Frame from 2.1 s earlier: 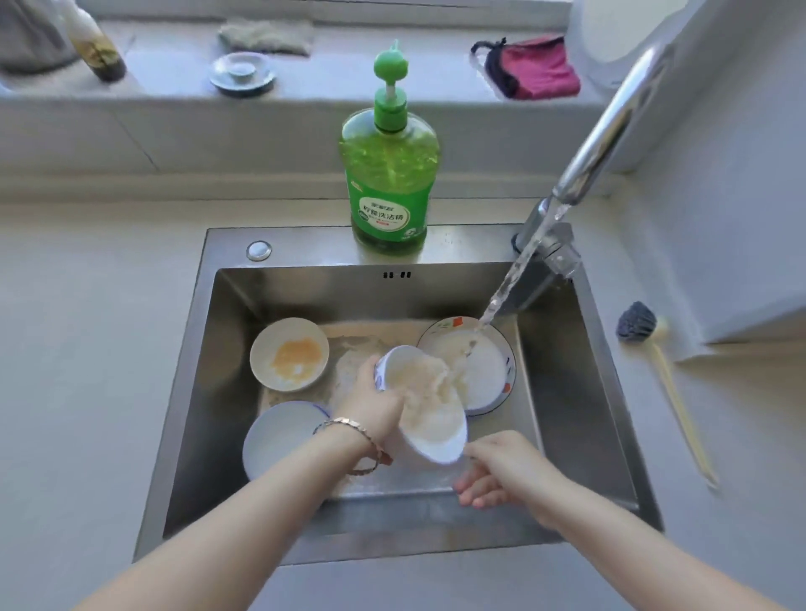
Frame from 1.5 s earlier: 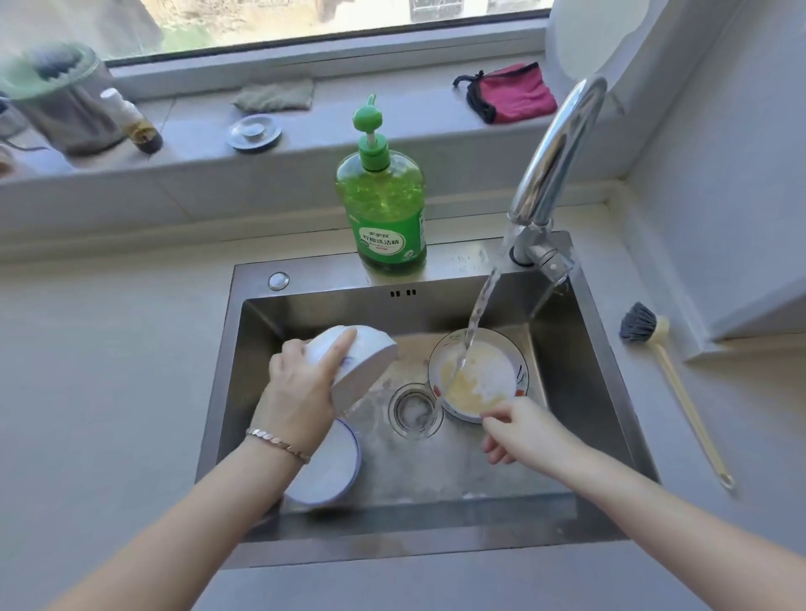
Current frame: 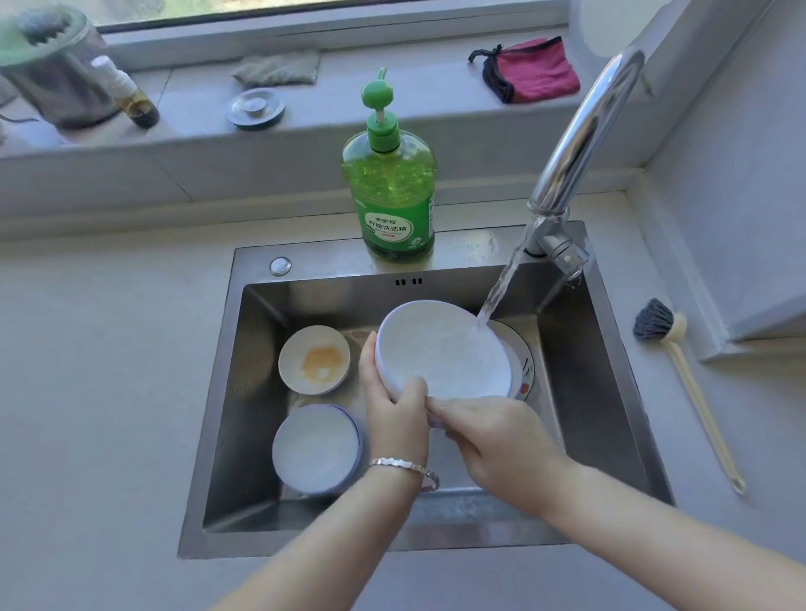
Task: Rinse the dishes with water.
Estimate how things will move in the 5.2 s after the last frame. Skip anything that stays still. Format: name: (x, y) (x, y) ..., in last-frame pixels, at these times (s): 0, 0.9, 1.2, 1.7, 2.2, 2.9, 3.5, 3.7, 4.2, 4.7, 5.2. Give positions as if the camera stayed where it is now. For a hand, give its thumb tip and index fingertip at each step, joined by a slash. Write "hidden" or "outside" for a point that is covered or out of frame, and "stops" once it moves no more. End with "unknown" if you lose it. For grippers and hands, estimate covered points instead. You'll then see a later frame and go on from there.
white bowl with blue rim and flowers: (443, 359) (453, 371) (468, 353) (480, 359) (490, 334) (472, 357) (479, 293) (457, 345) (389, 391) (332, 414) (315, 440)
left hand: (416, 387)/(392, 326) (420, 318)/(426, 341) (449, 324)/(440, 290) (439, 296)/(451, 310) (497, 359)/(475, 301) (511, 307)/(507, 286) (453, 319)/(469, 339) (417, 317)/(429, 338) (366, 390)/(393, 328) (275, 414)/(305, 353) (261, 450)/(265, 429)
right hand: (450, 440)/(413, 417) (453, 392)/(508, 418) (516, 304)/(486, 330) (522, 295)/(498, 328) (547, 293)/(522, 321) (514, 293)/(488, 331) (536, 257)/(511, 301) (459, 319)/(501, 372) (440, 438)/(447, 447) (407, 430)/(411, 414) (365, 447)/(350, 418)

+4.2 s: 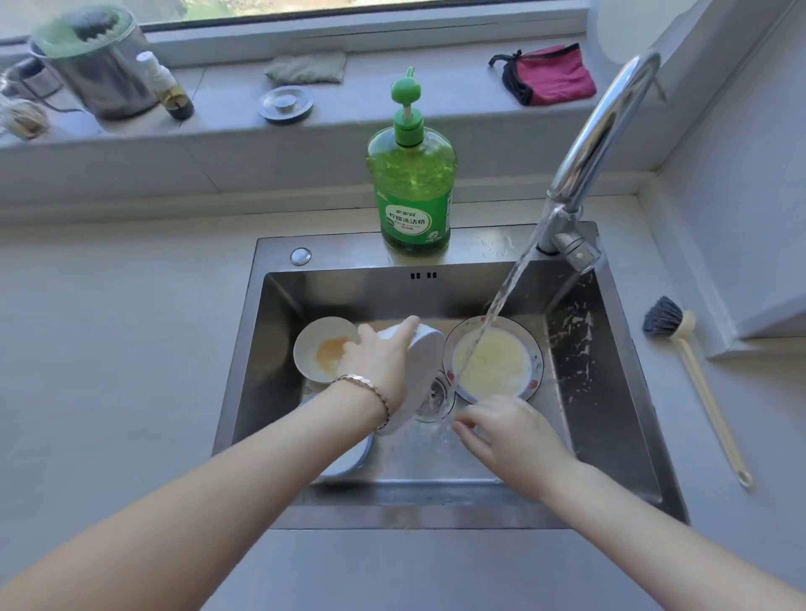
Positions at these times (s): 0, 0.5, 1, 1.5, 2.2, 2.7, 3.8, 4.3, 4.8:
white bowl with blue rim and flowers: (405, 373) (350, 393) (330, 423) stops
small plain white bowl: (327, 349) (327, 349) (327, 349) (327, 349) (335, 346) (430, 337) (453, 374) (489, 380) (508, 337)
left hand: (384, 372)/(411, 314) (297, 391)/(326, 334) (278, 429)/(282, 410) (284, 418)/(289, 403) (287, 394)/(294, 380) (401, 341)/(395, 318) (421, 378)/(424, 350) (433, 340)/(441, 330) (495, 313)/(480, 287)
right hand: (454, 419)/(460, 428) (421, 412)/(425, 399) (377, 432)/(363, 405) (361, 429)/(369, 414) (367, 363)/(365, 352) (472, 371)/(466, 356) (459, 428)/(476, 428) (517, 356)/(501, 365) (532, 294)/(516, 317)

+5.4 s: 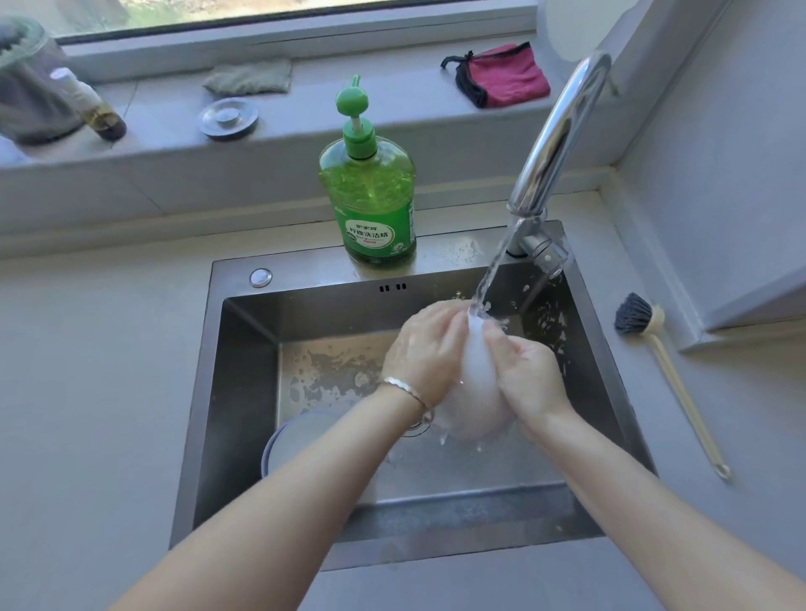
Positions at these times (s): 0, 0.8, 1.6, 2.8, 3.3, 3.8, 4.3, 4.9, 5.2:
small plain white bowl: (470, 378) (474, 354) (462, 338) (435, 371) (400, 351) (316, 372) (308, 371) (306, 378) (306, 378)
left hand: (459, 311)/(472, 303) (486, 362)/(466, 311) (396, 286)/(422, 309) (394, 358)/(412, 327) (364, 362)/(404, 302) (272, 393)/(277, 358) (276, 383)/(275, 369) (310, 392)/(304, 364) (349, 411)/(357, 403)
right hand: (486, 318)/(475, 358) (531, 319)/(508, 331) (517, 292)/(494, 314) (431, 461)/(378, 399) (481, 438)/(456, 420) (442, 434)/(428, 423) (431, 443)/(425, 439) (458, 412)/(458, 403) (486, 436)/(481, 423)

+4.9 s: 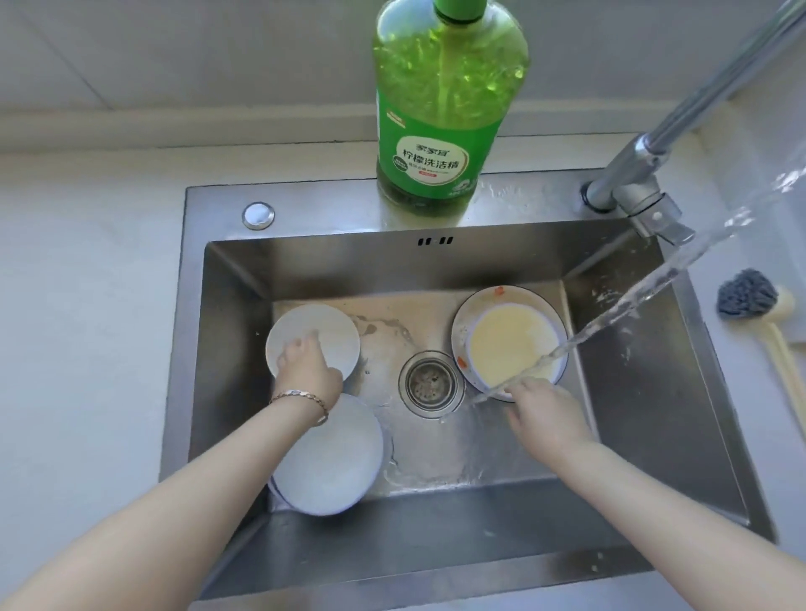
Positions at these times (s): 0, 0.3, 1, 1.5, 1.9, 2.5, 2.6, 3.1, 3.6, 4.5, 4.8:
white bowl with blue rim and flowers: (513, 349) (513, 349) (510, 335) (541, 408) (568, 385) (597, 362) (600, 357) (598, 361) (605, 300) (563, 374) (549, 365)
left hand: (324, 369)/(312, 332) (379, 397)/(385, 385) (404, 423)/(412, 411) (424, 417)/(437, 405) (589, 384)/(534, 295) (654, 401)/(632, 314) (659, 351)/(624, 259) (630, 298)/(593, 256) (548, 250)/(542, 264) (533, 341)/(555, 306) (511, 345)/(533, 304)
right hand: (510, 400)/(506, 388) (537, 426)/(531, 411) (532, 380)/(519, 372) (580, 413)/(560, 404) (621, 338)/(591, 336) (657, 313)/(642, 320) (650, 315)/(645, 326) (644, 317)/(679, 355) (715, 241)/(715, 277) (613, 427)/(571, 351) (567, 507)/(490, 385)

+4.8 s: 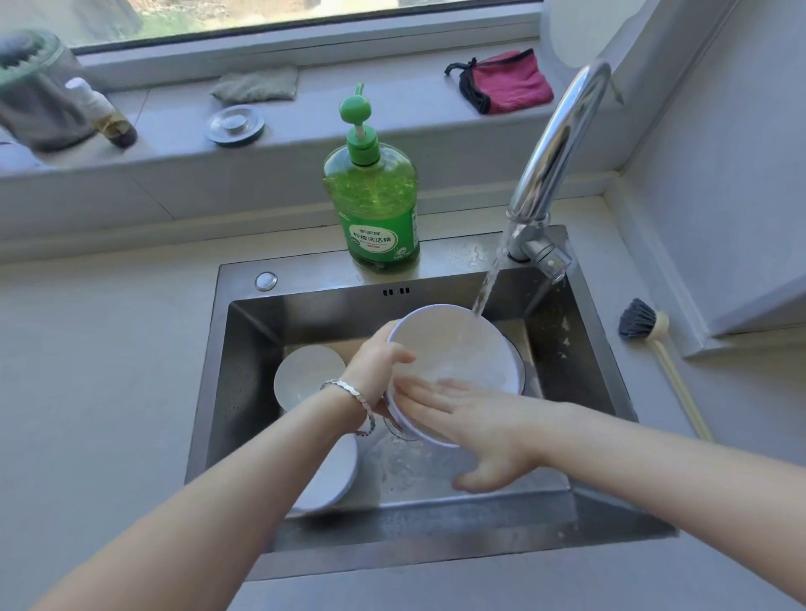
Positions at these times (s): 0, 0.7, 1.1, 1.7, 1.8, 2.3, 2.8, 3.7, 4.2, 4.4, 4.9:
white bowl with blue rim and flowers: (452, 374) (386, 349) (317, 385) (310, 378) stops
white plate with orange flowers: (492, 372) (492, 372) (492, 372) (492, 372) (492, 372) (492, 372) (474, 374) (470, 401) (457, 397) (462, 397) (491, 381)
left hand: (409, 357)/(425, 329) (341, 382)/(383, 323) (272, 405)/(274, 385) (278, 393)/(274, 385) (278, 393)/(270, 390) (325, 385)/(319, 361) (367, 409)/(377, 399) (375, 413)/(388, 407) (485, 376)/(481, 325) (471, 352)/(454, 305) (480, 353)/(458, 316)
right hand: (450, 471)/(393, 384) (474, 422)/(459, 415) (449, 425)/(438, 424) (452, 426)/(446, 429) (453, 427)/(453, 443) (481, 411)/(473, 401) (489, 426)/(481, 427) (492, 406)/(488, 412) (493, 377)/(490, 377) (490, 374)/(489, 373) (527, 343)/(532, 344)

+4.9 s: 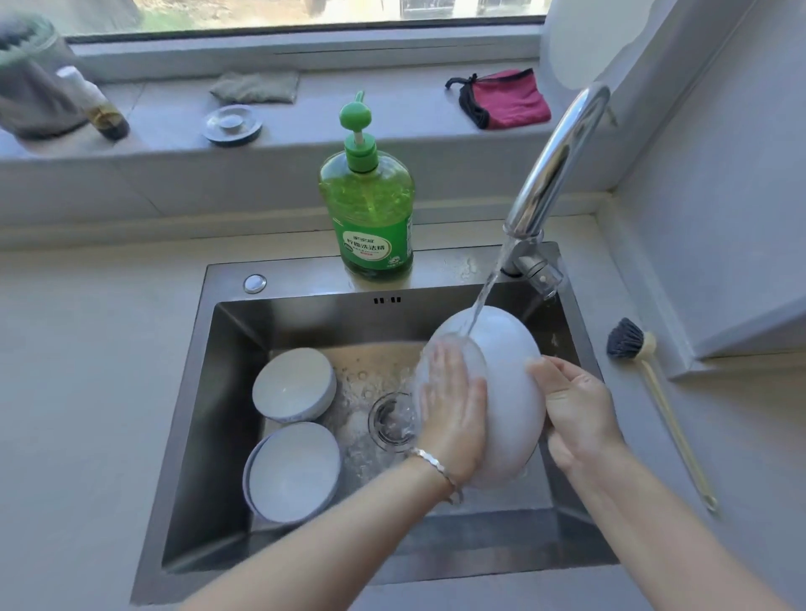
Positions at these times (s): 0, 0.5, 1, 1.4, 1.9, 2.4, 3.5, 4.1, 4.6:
white plate with orange flowers: (480, 396) (476, 369) (459, 388) (439, 370) (436, 397) (452, 416) (350, 424) (395, 451) (468, 434)
white plate with orange flowers: (454, 395) (454, 395) (454, 395) (454, 395) hidden hidden (461, 396) (558, 431) (591, 416)
left hand: (471, 367)/(449, 328) (508, 376)/(481, 319) (407, 313)/(418, 321) (420, 318)/(432, 350) (377, 359)/(391, 350) (384, 413)/(394, 399) (307, 393)/(314, 395) (348, 434)/(354, 431) (431, 455)/(425, 425)
right hand: (518, 359)/(523, 360) (515, 352)/(523, 351) (494, 343)/(503, 346) (452, 391)/(451, 397) (497, 400)/(480, 398) (513, 405)/(500, 404) (466, 443)/(462, 434) (567, 414)/(584, 422) (604, 414)/(633, 426)

